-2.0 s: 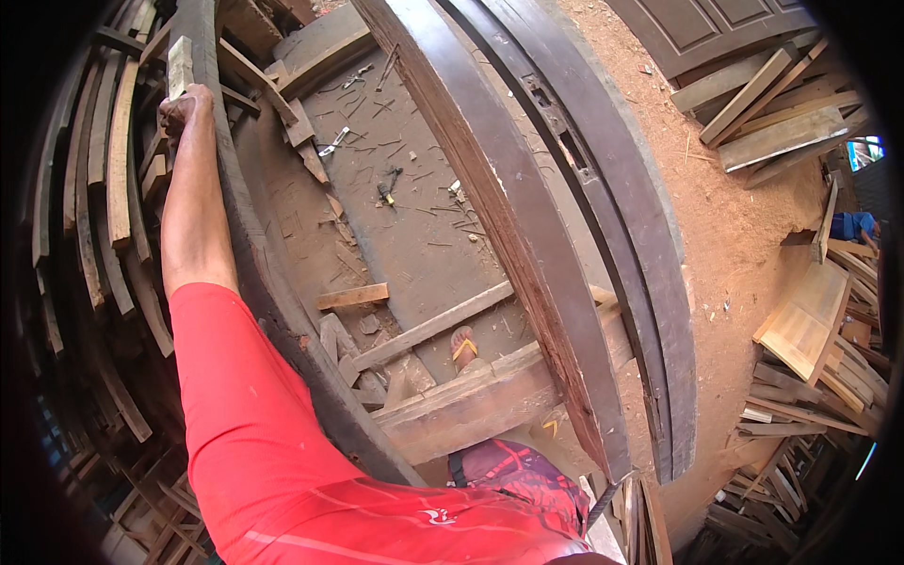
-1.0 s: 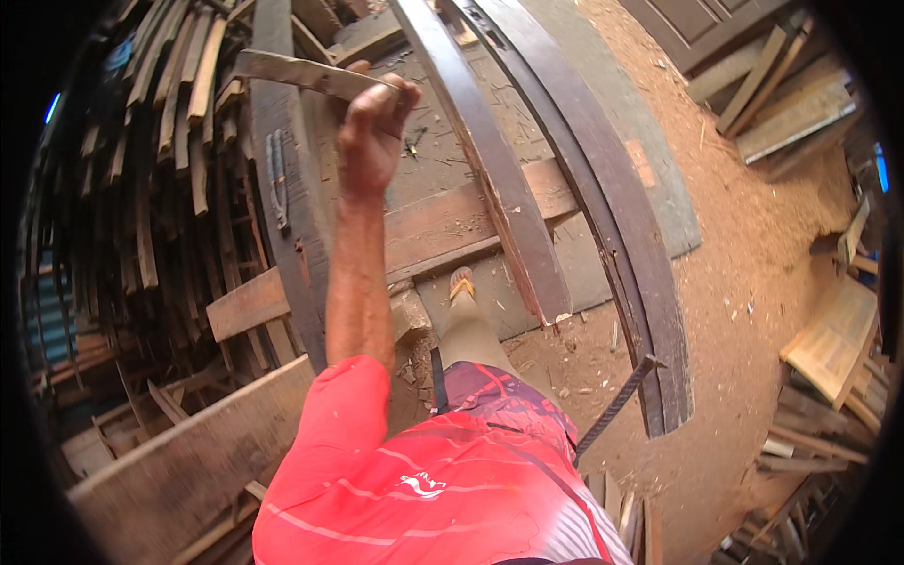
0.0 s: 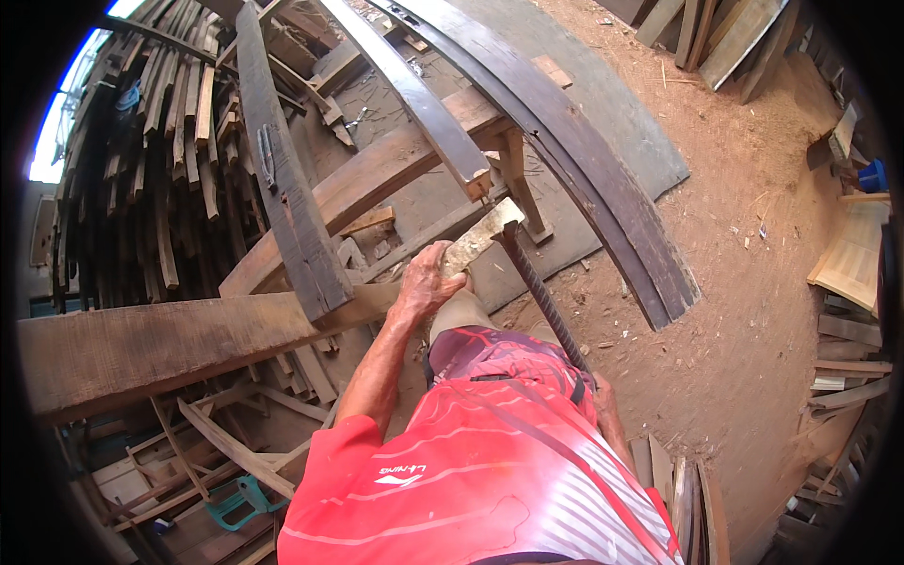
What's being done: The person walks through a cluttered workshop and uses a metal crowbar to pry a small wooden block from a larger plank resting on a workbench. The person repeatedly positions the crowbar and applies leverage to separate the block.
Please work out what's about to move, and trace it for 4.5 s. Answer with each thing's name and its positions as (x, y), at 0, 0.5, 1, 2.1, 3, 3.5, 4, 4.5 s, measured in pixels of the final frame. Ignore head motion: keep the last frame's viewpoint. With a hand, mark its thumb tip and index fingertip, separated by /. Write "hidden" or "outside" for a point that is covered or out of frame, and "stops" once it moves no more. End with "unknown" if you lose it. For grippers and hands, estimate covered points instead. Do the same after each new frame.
small pale wooden block: (476, 240) (464, 224) (465, 217) (471, 231) (479, 235) (468, 216) (478, 229) (479, 233)
ribbed metal crowbar: (548, 307) (553, 310) (552, 326) (573, 366) (571, 370) (555, 324) (578, 363) (586, 386)
left hand: (461, 275)/(452, 247) (452, 258)/(438, 232) (452, 246)/(437, 218) (452, 261)/(452, 222) (445, 260)/(454, 228) (445, 247)/(449, 212) (455, 259)/(454, 223) (457, 260)/(457, 238)
right hand: (580, 382)/(584, 383) (588, 394)/(590, 398) (595, 410)/(597, 405) (600, 467)/(636, 525) (573, 441)/(590, 451) (576, 408)/(593, 413) (595, 456)/(618, 470) (591, 486)/(616, 513)

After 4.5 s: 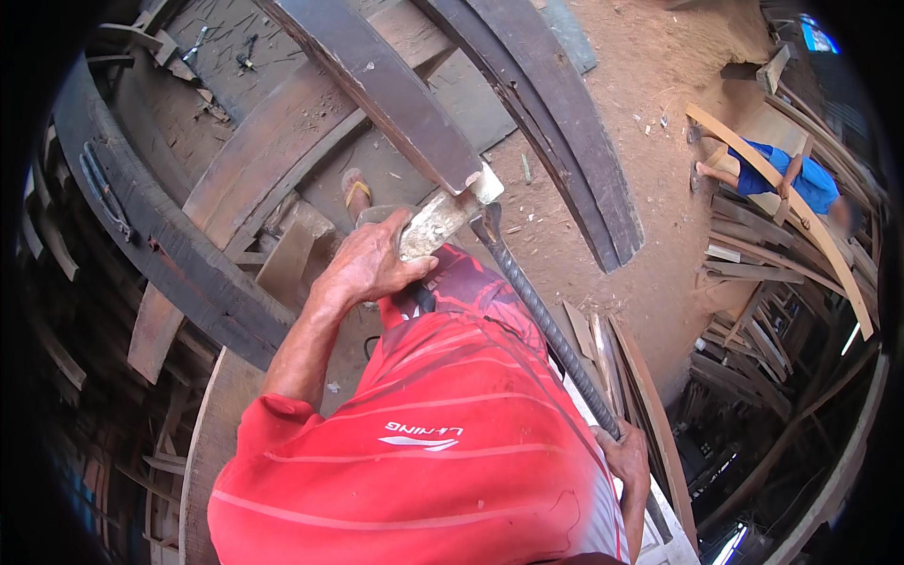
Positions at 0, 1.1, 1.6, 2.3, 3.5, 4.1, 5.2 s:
small pale wooden block: (444, 219) (447, 227) (449, 221) (448, 218) (467, 206) (462, 201) (495, 294)
ribbed metal crowbar: (559, 339) (607, 368) (605, 375) (588, 376) (593, 368) (590, 367) (520, 248)
left hand: (431, 266)/(409, 221) (437, 269)/(410, 242) (434, 266)/(415, 236) (436, 263)/(413, 234) (485, 231)/(455, 199) (480, 238)/(441, 203) (514, 323)/(507, 274)
right hand: (592, 429)/(608, 437) (638, 488)/(670, 489) (625, 484)/(652, 491) (609, 484)/(637, 495) (629, 480)/(659, 471) (633, 479)/(658, 459) (530, 337)/(527, 324)

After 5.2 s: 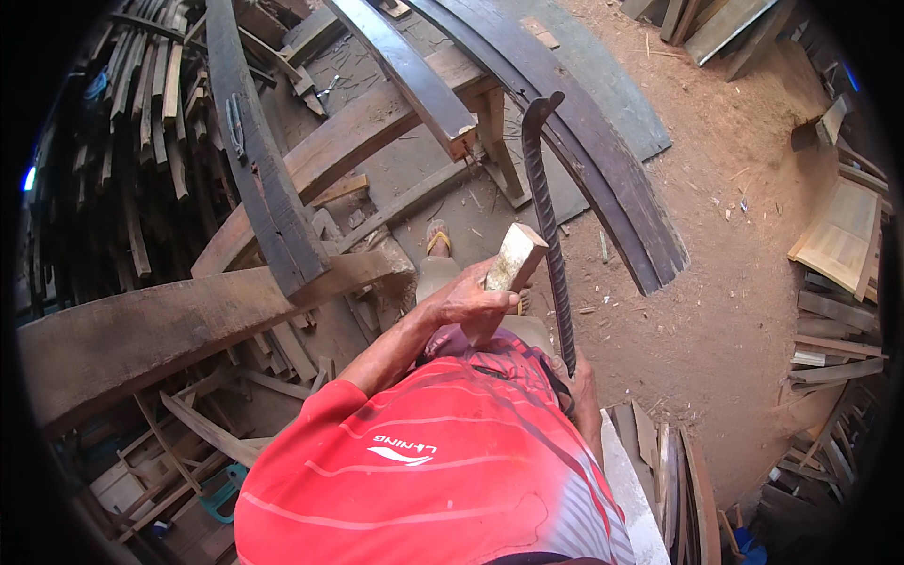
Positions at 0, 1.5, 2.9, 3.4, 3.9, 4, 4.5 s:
small pale wooden block: (506, 274) (508, 295) (514, 318) (486, 269) (464, 164) stops
ribbed metal crowbar: (554, 261) (489, 245) (495, 263) (558, 296) (547, 267) (543, 272) (540, 307)
left hand: (517, 300)/(526, 266) (531, 286)/(528, 293) (531, 312)/(525, 308) (499, 298)/(486, 255) (466, 196)/(453, 171) (462, 193)/(444, 174) (461, 195)/(438, 183)
right hand: (553, 359)/(558, 355) (536, 365)/(529, 385) (536, 386)/(535, 401) (570, 368)/(567, 387) (560, 366)/(561, 376) (561, 371)/(563, 380) (579, 407)/(595, 422)

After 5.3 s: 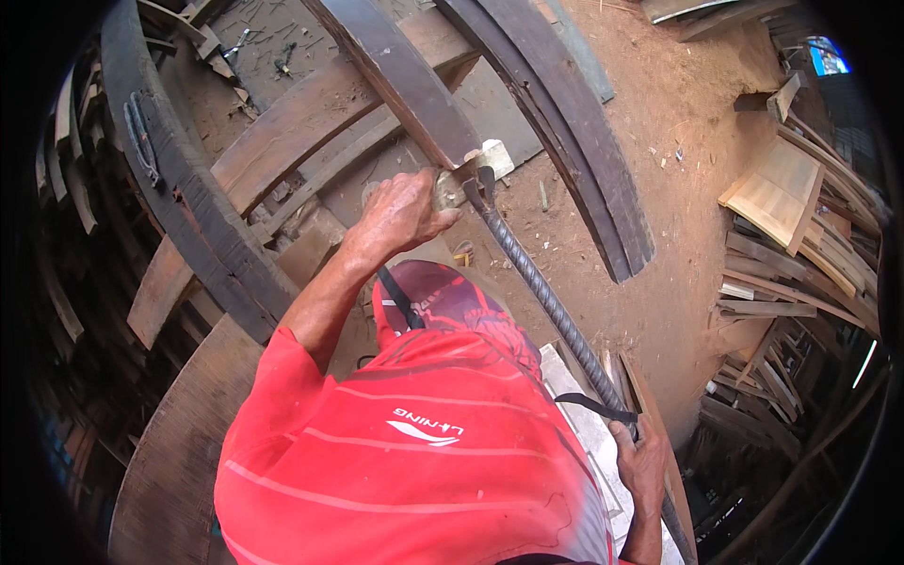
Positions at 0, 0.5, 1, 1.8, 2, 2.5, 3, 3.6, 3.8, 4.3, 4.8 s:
small pale wooden block: (452, 186) (447, 187) (424, 186) stops
ribbed metal crowbar: (562, 322) (551, 315) (518, 295) (514, 290) (510, 270) (485, 261) (462, 239) (452, 216) stops
left hand: (451, 217)/(418, 196) (452, 217)/(423, 193) (389, 86)/(315, 88) (386, 18)/outside (385, 18)/outside (371, 12)/outside (368, 3)/outside (359, 0)/outside (349, 3)/outside outside (370, 32)/(288, 17)
right hand: (611, 426)/(633, 429) (584, 400)/(602, 406) (553, 378)/(566, 376) (543, 357)/(556, 360) (544, 358)/(555, 359) (528, 342)/(535, 341) (504, 303)/(508, 300) (485, 259)/(491, 257) (480, 254)/(490, 254) (465, 227)/(473, 228) (456, 228)/(464, 229)

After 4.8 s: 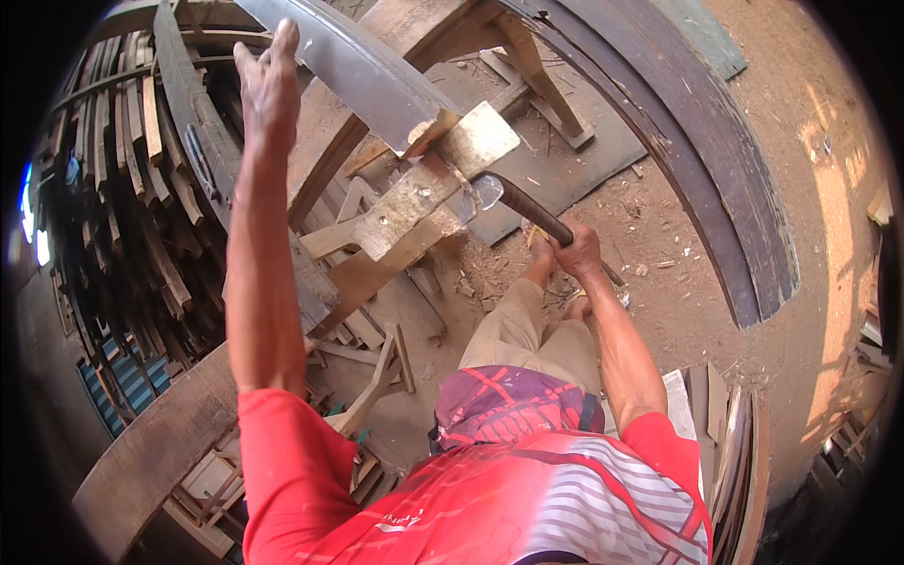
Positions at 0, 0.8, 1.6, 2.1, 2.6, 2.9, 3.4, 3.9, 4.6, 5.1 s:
small pale wooden block: (431, 184) (445, 185) (439, 193) (448, 197) (462, 207) (449, 200) (481, 215) (510, 289) (497, 242) (503, 244)
ribbed metal crowbar: (540, 216) (532, 209) (547, 217) (562, 193) (591, 179) (611, 219) (636, 263) (647, 247) (655, 231) (666, 231)
left hand: (298, 33)/(255, 45) (425, 228)/(405, 186) (412, 238)/(389, 213) (418, 254)/(397, 211) (437, 254)/(407, 224) (443, 251)/(407, 222) (485, 274)/(448, 247) (503, 335)/(473, 299) (500, 298)/(462, 258) (505, 303)/(467, 262)
right hand: (548, 229)/(558, 229) (536, 209)/(547, 209) (550, 225)/(562, 227) (557, 192)/(563, 187) (579, 184)/(580, 180) (607, 228)/(609, 231) (636, 286)/(640, 293) (636, 265)/(643, 274) (638, 254)/(648, 264) (640, 256)/(647, 269)

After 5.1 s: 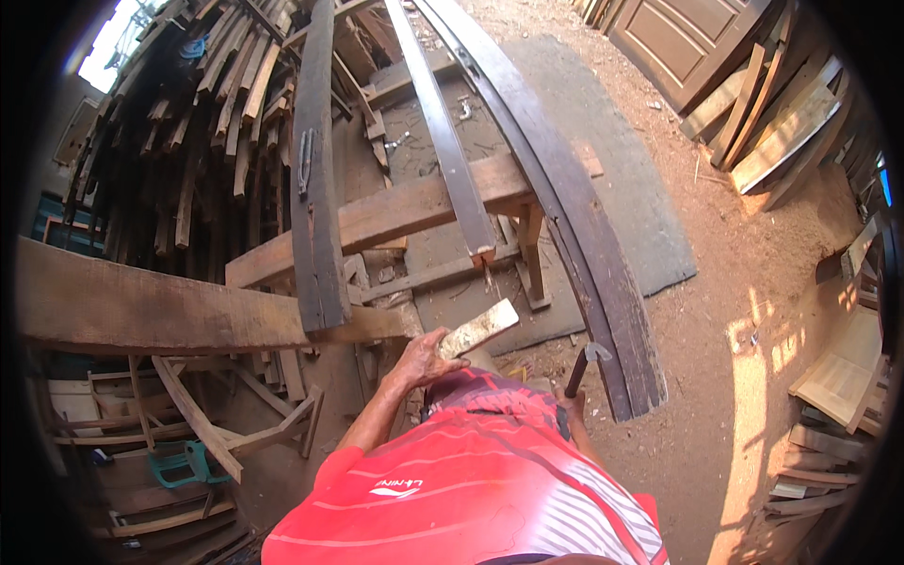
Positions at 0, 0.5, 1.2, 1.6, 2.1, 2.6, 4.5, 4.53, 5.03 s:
small pale wooden block: (476, 332) (472, 318) (468, 278) (467, 280) (466, 282) (467, 282) (472, 285) (474, 282) (465, 314)
ribbed metal crowbar: (578, 374) (579, 383) (533, 350) (518, 339) (515, 342) (511, 348) (510, 339) (510, 337) (518, 350)
left hand: (463, 367)/(447, 337) (467, 356)/(446, 331) (458, 312)/(440, 282) (457, 312)/(438, 287) (455, 312)/(441, 285) (454, 310)/(442, 284) (463, 317)/(448, 290) (464, 316)/(449, 288) (466, 349)/(452, 335)
right hand: (553, 387)/(556, 398) (555, 392)/(558, 407) (530, 372)/(536, 379) (523, 371)/(525, 372) (514, 372)/(518, 377) (511, 372)/(515, 379) (512, 369)/(517, 373) (512, 367)/(517, 372) (521, 377)/(525, 384)

